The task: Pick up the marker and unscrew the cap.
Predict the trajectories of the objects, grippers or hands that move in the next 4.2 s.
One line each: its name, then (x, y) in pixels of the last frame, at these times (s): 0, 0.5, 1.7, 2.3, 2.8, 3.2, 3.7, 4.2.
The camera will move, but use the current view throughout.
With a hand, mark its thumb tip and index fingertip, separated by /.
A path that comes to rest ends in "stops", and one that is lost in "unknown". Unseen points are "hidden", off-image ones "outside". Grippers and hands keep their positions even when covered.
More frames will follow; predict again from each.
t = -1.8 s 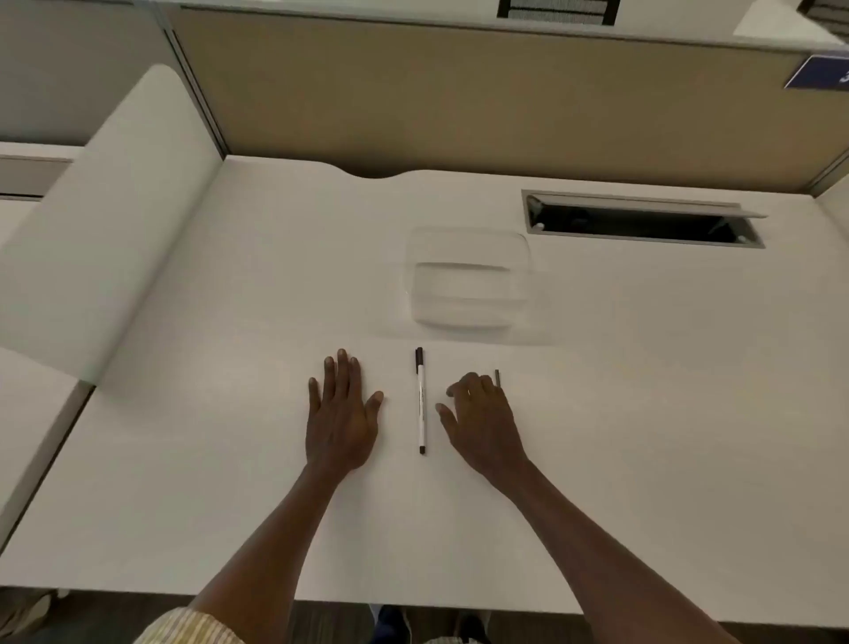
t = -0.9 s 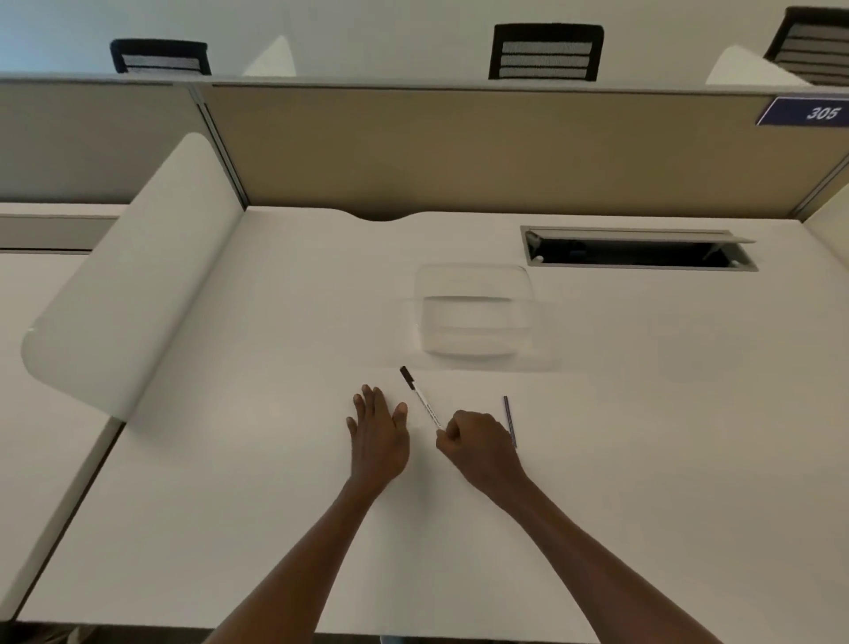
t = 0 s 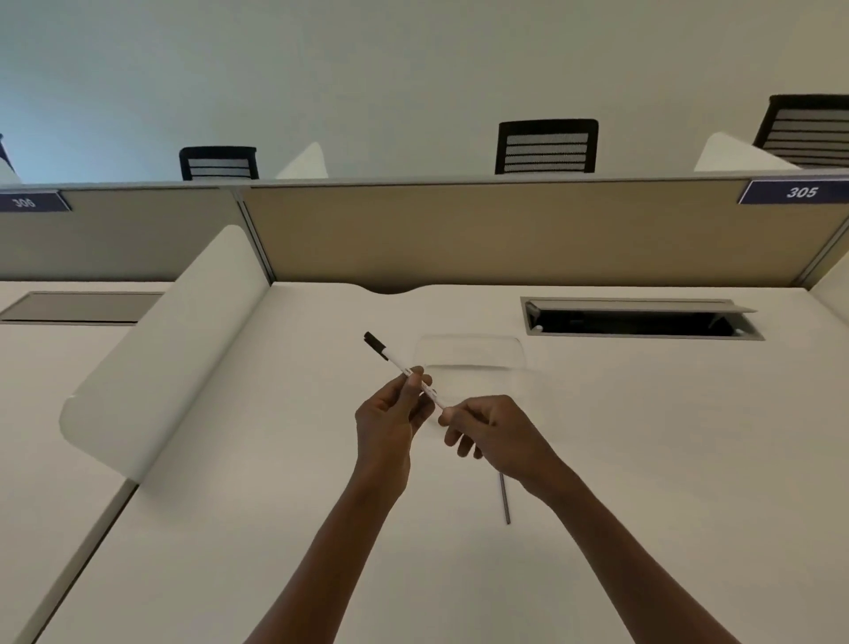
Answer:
white marker with black cap: (409, 376) (407, 362) (404, 342) (398, 345) (399, 337) (394, 343) (393, 330) (387, 334)
left hand: (415, 378)/(426, 373) (415, 369)/(425, 360) (410, 348)/(423, 339) (414, 353)/(422, 343) (409, 345)/(423, 335) (407, 352)/(419, 343) (406, 335)/(416, 326) (406, 344)/(416, 333)
right hand: (448, 412)/(443, 430) (443, 401)/(432, 426) (438, 370)/(411, 401) (454, 389)/(446, 404) (441, 373)/(423, 400) (445, 383)/(430, 400) (441, 358)/(425, 387) (442, 367)/(435, 389)

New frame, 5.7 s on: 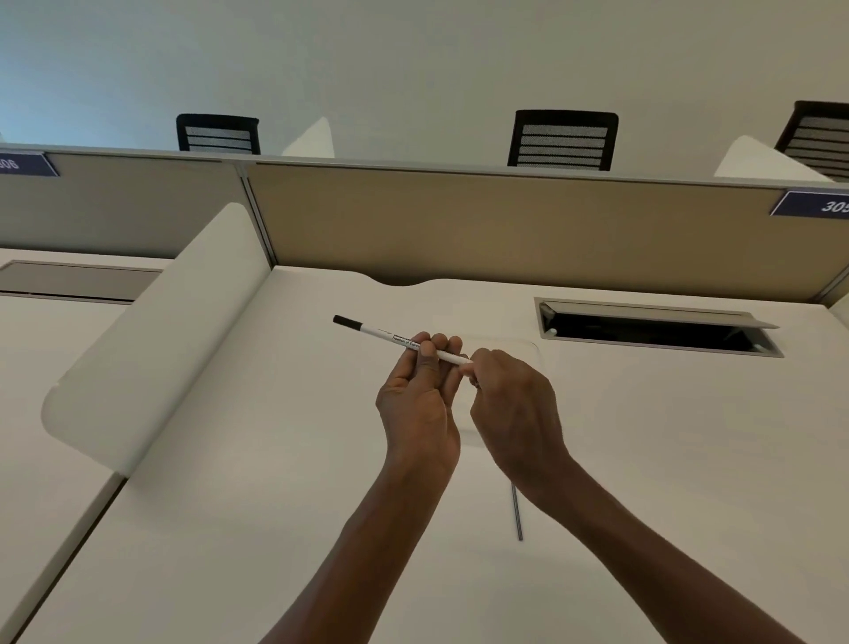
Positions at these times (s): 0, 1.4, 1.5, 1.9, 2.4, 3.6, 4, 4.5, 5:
right hand: (469, 373)/(478, 387) (463, 358)/(460, 386) (483, 336)/(463, 391) (480, 355)/(465, 390) (475, 372)/(464, 378) (461, 356)/(459, 373) (472, 339)/(460, 356) (470, 351)/(462, 357) (476, 350)/(470, 346)

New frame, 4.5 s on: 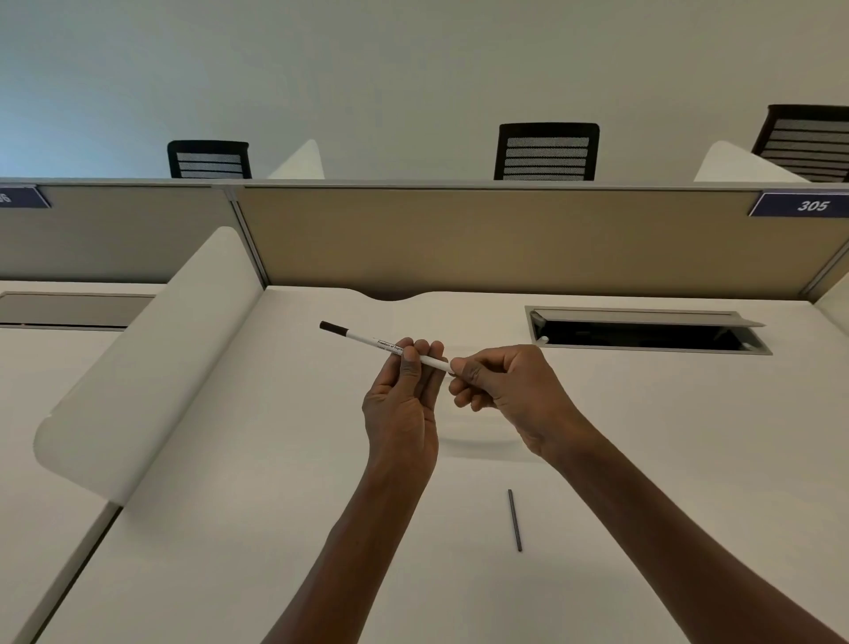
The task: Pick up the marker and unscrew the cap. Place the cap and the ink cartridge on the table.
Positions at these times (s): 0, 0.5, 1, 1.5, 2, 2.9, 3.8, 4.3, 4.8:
white marker with black cap: (390, 348) (387, 353) (391, 358) (387, 361) (387, 367) (375, 385) (365, 449) (368, 464) (391, 459)
short black end cap: hidden hidden hidden (464, 375) (465, 382) (463, 410) (485, 502) (490, 507) (491, 511)
left hand: (411, 353)/(420, 340) (410, 359)/(418, 343) (412, 362)/(420, 346) (408, 362)/(418, 348) (408, 369)/(419, 355) (396, 387)/(406, 373) (389, 454)/(398, 438) (388, 468)/(398, 453) (409, 465)/(420, 453)
right hand: (457, 363)/(449, 369) (462, 362)/(457, 359) (468, 377)/(461, 370) (482, 382)/(473, 367) (481, 389)/(476, 371) (481, 421)/(480, 411) (490, 524)/(490, 532) (490, 525)/(499, 528) (484, 478)/(482, 488)

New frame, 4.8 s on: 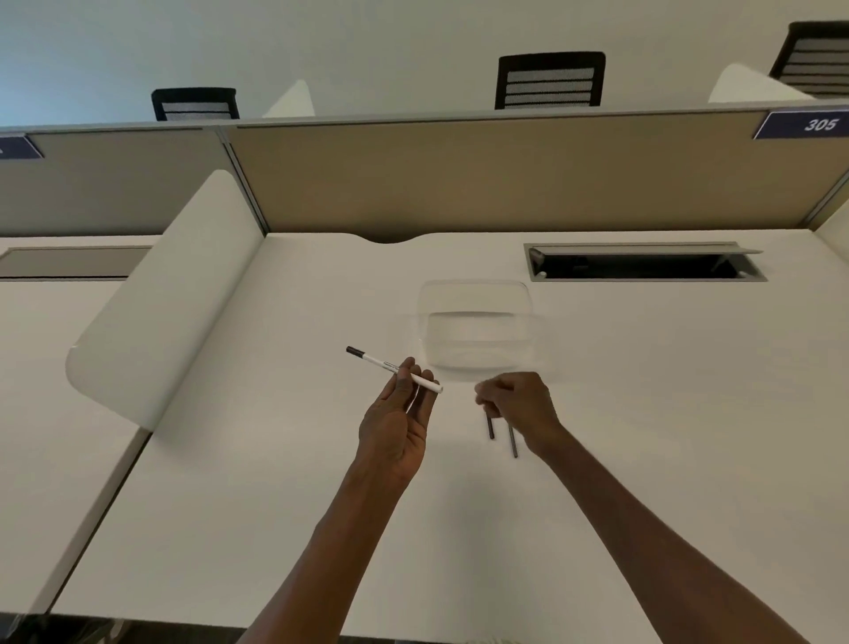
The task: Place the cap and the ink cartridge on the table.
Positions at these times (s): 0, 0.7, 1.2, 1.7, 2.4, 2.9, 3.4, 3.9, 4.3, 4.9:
white marker with black cap: (394, 369) (439, 361) (458, 365) (475, 369) (460, 388) (455, 394) (453, 384) (458, 394) (461, 393) (468, 393)
left hand: (411, 374)/(421, 364) (441, 370)/(459, 372) (402, 421)/(381, 394) stops
right hand: (482, 390)/(479, 399) (436, 345)/(430, 353) (459, 349)/(454, 352) (480, 357)/(505, 331) (462, 386)/(460, 352) (457, 395)/(453, 362) (455, 385)/(456, 353) (460, 390)/(461, 366) (463, 391)/(469, 369) (471, 386)/(478, 367)

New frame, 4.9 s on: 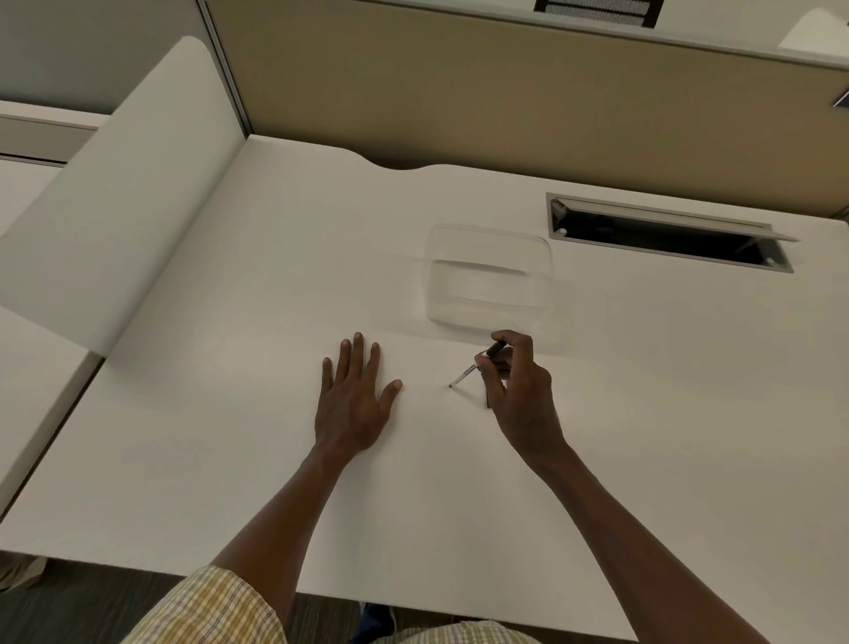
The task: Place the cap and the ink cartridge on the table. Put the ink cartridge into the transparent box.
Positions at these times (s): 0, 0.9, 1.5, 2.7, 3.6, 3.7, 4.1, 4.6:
white marker with black cap: (478, 364) (499, 351) (517, 355) (417, 339) (413, 316) (416, 311) (412, 289) (406, 294)
dark ink cartridge: (452, 385) (465, 398) (465, 398) (465, 398) (469, 318) (478, 295) (481, 284) (473, 295)
left hand: (393, 380)/(371, 345) (393, 381)/(371, 346) (396, 375)/(376, 345) (423, 347)/(426, 339) (423, 319)/(426, 315) (425, 315)/(428, 310) (422, 294)/(423, 289) (416, 299)/(415, 292)
right hand: (482, 357)/(494, 336) (507, 349)/(528, 327) (528, 348)/(548, 324) (476, 375)/(478, 385) (477, 324)/(482, 331) (483, 299)/(490, 305) (490, 285)/(495, 288) (483, 297)/(487, 291)

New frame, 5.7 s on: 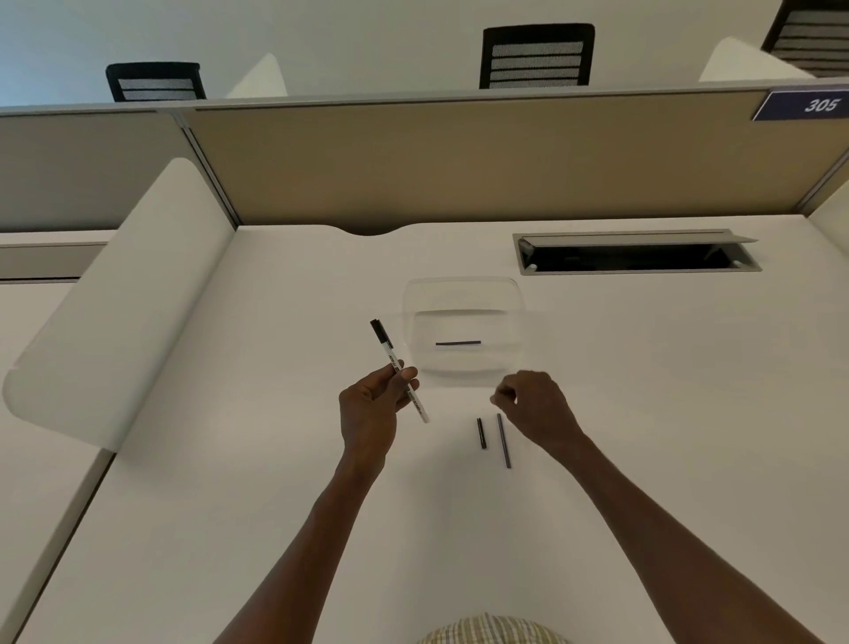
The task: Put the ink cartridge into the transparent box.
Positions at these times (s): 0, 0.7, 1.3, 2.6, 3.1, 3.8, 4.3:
white marker with black cap: (399, 370) (405, 395) (401, 392) (410, 387) (411, 378) (415, 374) (397, 396)
blue ink cartridge: (504, 441) (502, 423) (509, 404) (472, 359) (454, 358) hidden hidden
left hand: (411, 373)/(407, 366) (415, 398)/(417, 393) (405, 389)/(413, 389) (411, 383)/(424, 378) (413, 371)/(424, 368) (415, 368)/(429, 366) (399, 387)/(414, 385)
right hand: (496, 398)/(503, 407) (508, 431)/(514, 432) (506, 393)/(507, 389) (480, 351)/(496, 335) (477, 353)/(476, 342) (461, 369)/(460, 354) (500, 407)/(496, 409)

